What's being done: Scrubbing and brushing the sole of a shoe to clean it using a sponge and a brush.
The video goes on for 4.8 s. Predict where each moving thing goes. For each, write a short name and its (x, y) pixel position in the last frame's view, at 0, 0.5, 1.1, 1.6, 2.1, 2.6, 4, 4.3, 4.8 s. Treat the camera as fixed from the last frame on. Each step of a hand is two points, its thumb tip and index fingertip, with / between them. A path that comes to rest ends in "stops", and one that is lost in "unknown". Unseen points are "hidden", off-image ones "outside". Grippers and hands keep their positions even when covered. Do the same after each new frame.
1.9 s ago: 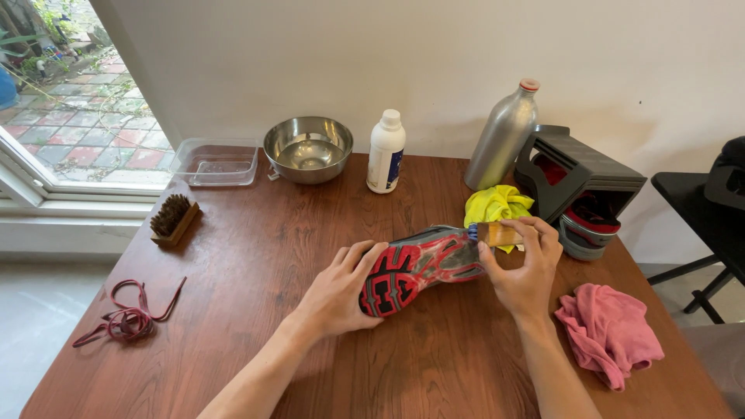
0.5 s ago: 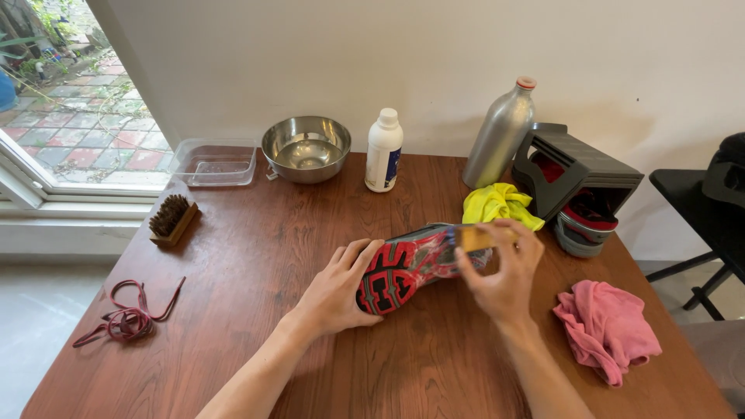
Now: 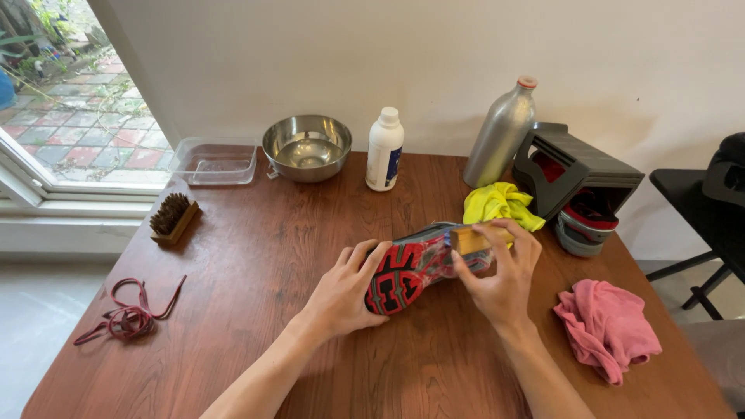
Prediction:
red and gray sneaker: (421, 264) (417, 264) (417, 263) (419, 262) (414, 260) (402, 243) (404, 252) stops
wooden brush with blue bristles: (474, 240) (448, 252) (478, 245) (482, 243) (481, 238) (460, 224) (481, 228) stops
left hand: (382, 322)/(388, 244) (384, 322)/(382, 241) (384, 322)/(383, 240) (385, 322)/(385, 242) (374, 315)/(377, 237) (375, 297)/(360, 226) (373, 306)/(364, 229) stops
right hand: (453, 252)/(474, 226) (443, 263)/(445, 239) (463, 252)/(486, 230) (467, 250)/(492, 232) (473, 250)/(491, 223) (448, 247)/(464, 207) (468, 239)/(482, 212) stops

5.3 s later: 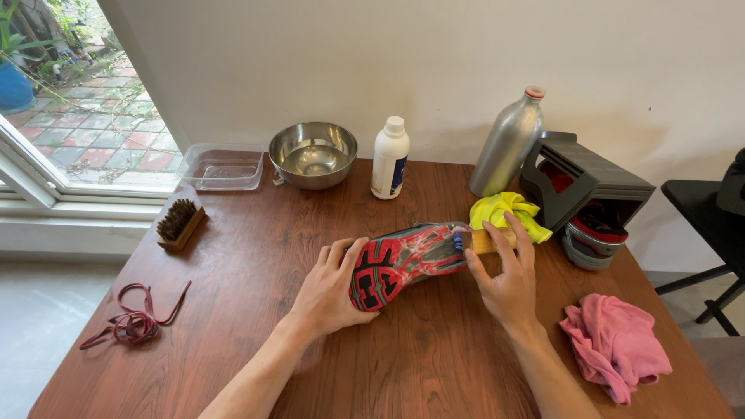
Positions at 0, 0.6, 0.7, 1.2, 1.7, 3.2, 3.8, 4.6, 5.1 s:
wooden brush with blue bristles: (484, 241) (485, 240) (484, 240) (469, 248) (456, 251) (472, 246) stops
left hand: (374, 317)/(365, 239) (372, 318)/(365, 240) (373, 318)/(365, 239) (384, 322)/(382, 248) stops
right hand: (468, 251)/(483, 224) (469, 250)/(484, 225) (468, 251)/(483, 225) (446, 262)/(465, 230) (433, 269)/(448, 238) (452, 258)/(470, 229) stops

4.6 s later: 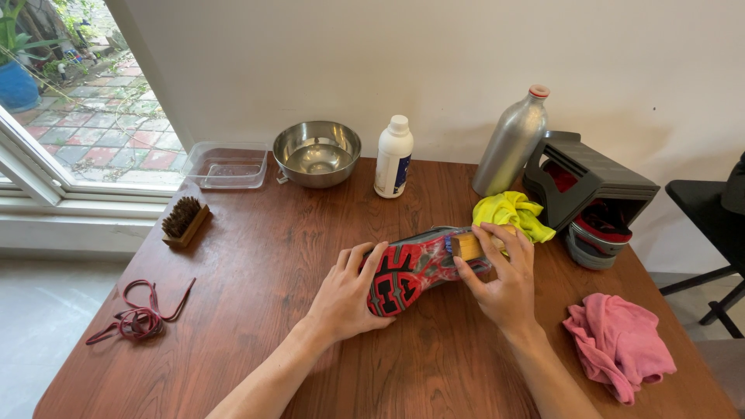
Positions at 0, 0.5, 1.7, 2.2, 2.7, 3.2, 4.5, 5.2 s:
left hand: (391, 321)/(385, 243) (391, 320)/(385, 242) (391, 321)/(385, 243) (391, 322)/(388, 244) (392, 322)/(387, 243) (391, 322)/(387, 243) (391, 321)/(387, 243) (409, 305)/(408, 265)

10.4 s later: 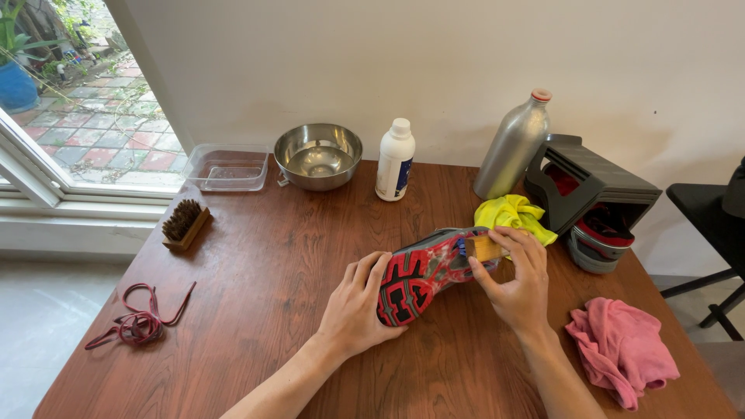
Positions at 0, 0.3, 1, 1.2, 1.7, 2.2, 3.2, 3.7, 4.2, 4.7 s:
wooden brush with blue bristles: (489, 247) (491, 246) (491, 246) (469, 256) (459, 256) (488, 248) (484, 250) (484, 250) (463, 256) (469, 254)
right hand: (473, 260)/(490, 233) (477, 258)/(494, 233) (469, 261)/(489, 235) (450, 274)/(467, 245) (439, 280)/(455, 246) (472, 261)/(488, 236) (466, 268)/(483, 238) (467, 264)/(482, 239) (443, 276)/(460, 242) (447, 273)/(464, 242)

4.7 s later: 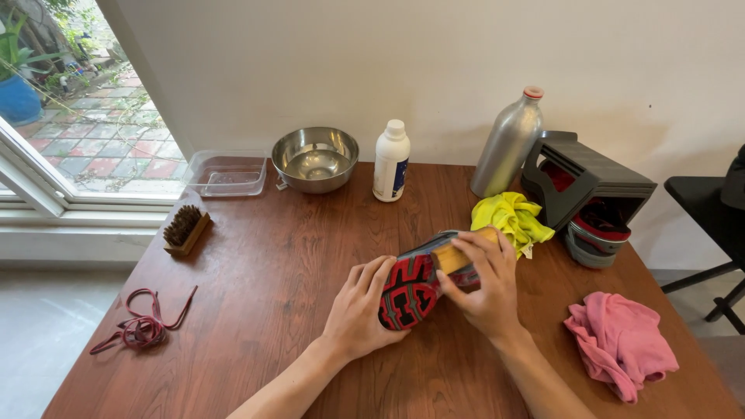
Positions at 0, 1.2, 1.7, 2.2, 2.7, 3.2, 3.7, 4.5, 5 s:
wooden brush with blue bristles: (463, 253) (498, 240) (498, 240) (499, 241) (499, 240) (464, 253) (460, 255) (487, 243) (503, 238)
right hand: (442, 272)/(459, 241) (485, 248)/(501, 228) (486, 249)/(501, 228) (485, 249)/(501, 227) (486, 249)/(501, 227) (446, 273)/(460, 243) (442, 277)/(456, 244) (468, 259)/(485, 231) (491, 247)/(508, 224)

